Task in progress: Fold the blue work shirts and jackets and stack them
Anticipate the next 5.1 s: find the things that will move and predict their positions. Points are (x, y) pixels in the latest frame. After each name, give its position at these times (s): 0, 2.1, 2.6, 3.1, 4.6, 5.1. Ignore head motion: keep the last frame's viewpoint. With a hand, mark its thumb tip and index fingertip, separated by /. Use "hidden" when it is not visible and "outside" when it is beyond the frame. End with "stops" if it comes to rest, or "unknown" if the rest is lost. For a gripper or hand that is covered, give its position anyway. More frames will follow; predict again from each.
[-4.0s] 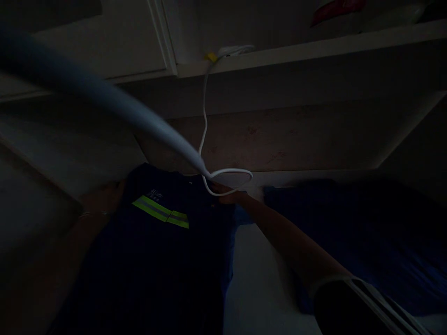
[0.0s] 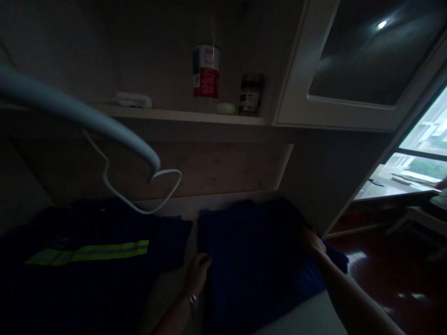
royal blue work jacket with reflective stripe: (262, 261) (285, 320) (271, 315) outside hidden hidden

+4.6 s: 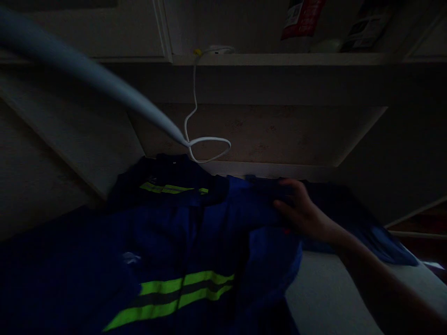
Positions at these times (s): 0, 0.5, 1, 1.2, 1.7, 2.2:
royal blue work jacket with reflective stripe: (175, 288) (92, 240) (145, 209) (154, 215) (149, 223) (144, 232)
right hand: (274, 205)/(273, 191) (181, 194)/(177, 164) (195, 172)/(196, 159) (183, 188)/(184, 176) (204, 189)/(206, 180) (219, 211)/(218, 207)

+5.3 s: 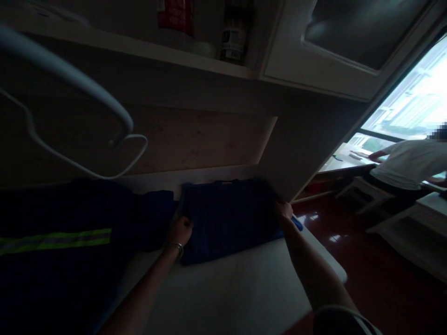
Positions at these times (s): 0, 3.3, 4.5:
navy work shirt with white logos and thin stripe: (230, 219) (201, 317) outside
left hand: (193, 222)/(193, 225) outside unknown

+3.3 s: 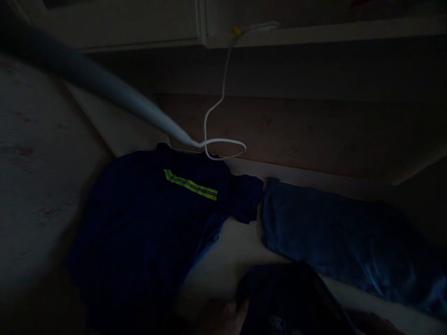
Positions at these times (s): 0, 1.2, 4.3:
navy work shirt with white logos and thin stripe: (286, 305) (160, 246) (159, 219)
left hand: (240, 328)/(248, 307) (91, 179)/(88, 174) (145, 252)/(151, 235)

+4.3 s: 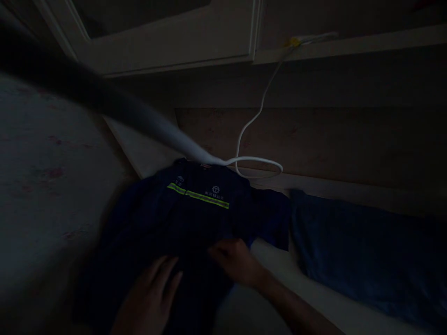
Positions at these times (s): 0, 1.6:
navy work shirt with white logos and thin stripe: (185, 242) (212, 211)
left hand: (173, 283)/(176, 261) (304, 276)/(298, 258)
right hand: (213, 250)/(213, 260) (411, 238)/(412, 237)

